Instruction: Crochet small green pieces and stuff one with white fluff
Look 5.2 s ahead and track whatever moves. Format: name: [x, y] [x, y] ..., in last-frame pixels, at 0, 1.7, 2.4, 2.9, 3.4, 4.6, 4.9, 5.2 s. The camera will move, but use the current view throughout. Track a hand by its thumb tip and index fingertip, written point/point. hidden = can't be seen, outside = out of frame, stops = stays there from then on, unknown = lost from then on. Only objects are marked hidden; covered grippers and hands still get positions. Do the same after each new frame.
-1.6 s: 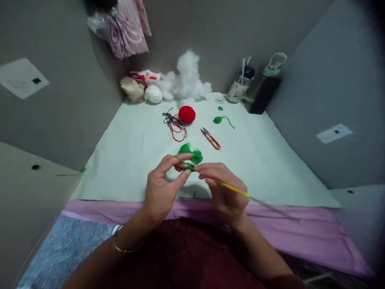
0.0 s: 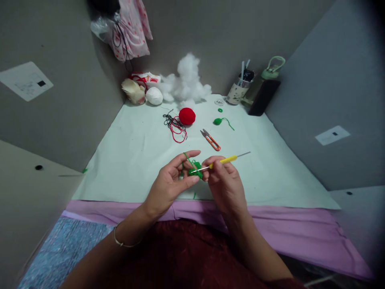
yellow-handled crochet hook: [224, 161] [157, 133] [161, 143] [163, 153] [167, 162] [163, 165] [149, 141] [132, 136]
small green crochet piece in progress: [195, 173] [158, 125] [157, 135] [160, 137] hidden [170, 145] [136, 124] [145, 128]
green yarn bundle: [195, 165] [195, 165] [195, 165] [188, 159] [195, 135] [191, 141] [229, 108] [240, 105]
left hand: [200, 177]/[198, 153] [169, 119]/[167, 115] [166, 129]/[166, 124] [171, 128]/[173, 129] [187, 137]/[186, 135] [186, 129]/[184, 144] [144, 104]/[142, 117] [119, 99]/[116, 102]
right hand: [215, 160]/[208, 165] [249, 125]/[227, 137] unknown

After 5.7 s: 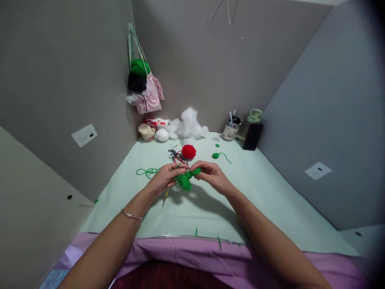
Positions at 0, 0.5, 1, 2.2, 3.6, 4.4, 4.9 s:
small green crochet piece in progress: [166, 168] [176, 172] [176, 174] [175, 173] [172, 170] [174, 173] [175, 173]
green yarn bundle: [186, 178] [192, 173] [191, 175] [191, 168] [189, 175] stops
left hand: [187, 170]/[189, 168] [190, 172]/[185, 169] [190, 171]/[186, 173] [189, 173]/[184, 173] [182, 171]/[180, 172] [184, 171]/[183, 170] [181, 174]/[183, 173]
right hand: [195, 175]/[192, 172] [189, 168]/[198, 169] [191, 168]/[198, 167] [194, 173]/[193, 169] [188, 180]/[191, 180] [188, 174]/[192, 173] [193, 180]/[191, 177]

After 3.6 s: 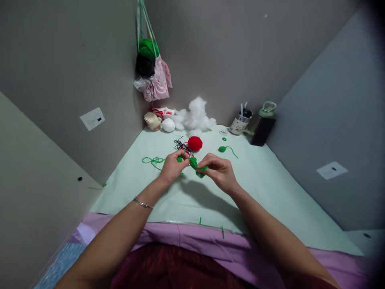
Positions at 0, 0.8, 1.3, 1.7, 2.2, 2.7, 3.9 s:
small green crochet piece in progress: [180, 160] [181, 163] [182, 163] [179, 160] [184, 165] [183, 166] [171, 161]
green yarn bundle: [197, 165] [201, 163] [199, 165] [200, 162] [201, 162] [199, 163] [218, 145]
left hand: [190, 161]/[188, 162] [192, 162]/[191, 161] [188, 164]/[191, 164] [189, 162]/[188, 162] [189, 164]/[190, 165] [189, 164]/[191, 164] [182, 169]/[182, 169]
right hand: [198, 170]/[200, 170] [196, 165]/[200, 164] [201, 171]/[199, 168] [197, 165]/[201, 163] [195, 164]/[201, 162] [196, 166]/[199, 167] [216, 143]/[216, 141]

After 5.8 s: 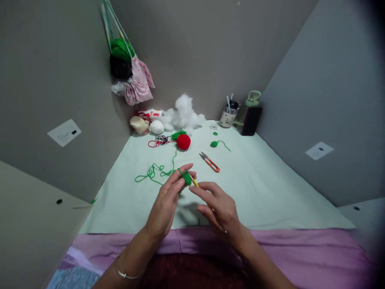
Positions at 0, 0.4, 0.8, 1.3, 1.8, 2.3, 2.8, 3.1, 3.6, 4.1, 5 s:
yellow-handled crochet hook: [196, 183] [212, 203] [219, 201] [224, 198] [229, 207] [228, 193] [228, 192] [227, 194] [232, 196] [236, 196] [226, 191]
small green crochet piece in progress: [186, 179] [189, 186] [195, 189] [196, 198] [195, 200] [196, 196] [195, 197] [196, 196] [190, 194] [191, 194] [199, 199]
left hand: [184, 177]/[189, 166] [188, 183]/[185, 168] [194, 192]/[188, 170] [196, 193]/[192, 170] [199, 199]/[187, 167] [196, 195]/[190, 171] [197, 197]/[185, 169] [196, 194]/[186, 169] [192, 190]/[190, 171] [193, 191]/[193, 175] [202, 199]/[199, 178]
right hand: [198, 206]/[190, 189] [201, 202]/[195, 194] [207, 199]/[202, 187] [208, 194]/[204, 192] [205, 202]/[199, 198] [209, 190]/[203, 190] [211, 191]/[203, 192] [213, 190]/[203, 196] [213, 193]/[204, 191] [216, 193]/[209, 191] [210, 192]/[203, 193]

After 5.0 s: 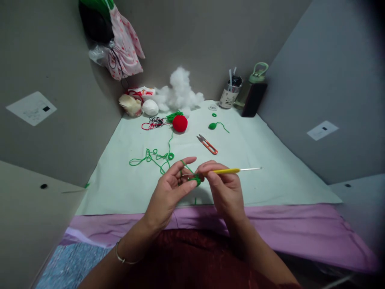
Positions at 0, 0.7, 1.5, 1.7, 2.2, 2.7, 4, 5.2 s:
yellow-handled crochet hook: [225, 171] [235, 168] [236, 194] [232, 203] [233, 188] [206, 211] [224, 167] [230, 170]
small green crochet piece in progress: [196, 180] [192, 178] [189, 176] [189, 175] [187, 172] [190, 177] [192, 178] [187, 175]
left hand: [199, 180]/[195, 159] [193, 179]/[193, 159] [193, 179]/[189, 159] [193, 177]/[186, 157] [190, 174]/[184, 153] [193, 176]/[186, 154] [190, 176]/[190, 160] [188, 174]/[185, 155]
right hand: [207, 172]/[199, 174] [220, 169]/[210, 173] [210, 185]/[201, 184] [205, 188]/[195, 185] [207, 180]/[199, 180] [194, 189]/[185, 184] [211, 167]/[203, 169] [212, 169]/[203, 171]

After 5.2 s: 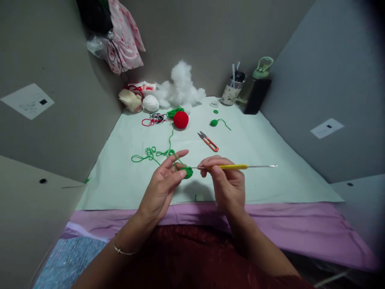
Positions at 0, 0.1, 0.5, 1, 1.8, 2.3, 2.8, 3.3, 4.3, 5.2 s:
yellow-handled crochet hook: [232, 167] [231, 165] [225, 172] [223, 171] [206, 205] [226, 174] [222, 168] [229, 161] [227, 175] [229, 161]
left hand: [188, 170]/[186, 152] [188, 170]/[186, 152] [193, 174]/[191, 158] [193, 173]/[191, 155] [192, 174]/[185, 152] [194, 174]/[190, 155] [193, 174]/[190, 154] [190, 173]/[190, 156] [194, 173]/[191, 154] [192, 174]/[191, 159]
right hand: [213, 165]/[204, 168] [214, 164]/[205, 165] [203, 172]/[194, 170] [205, 169]/[198, 169] [196, 184]/[186, 178] [204, 172]/[195, 169] [206, 168]/[198, 169] [214, 162]/[204, 167] [203, 175]/[194, 170] [215, 163]/[206, 166]

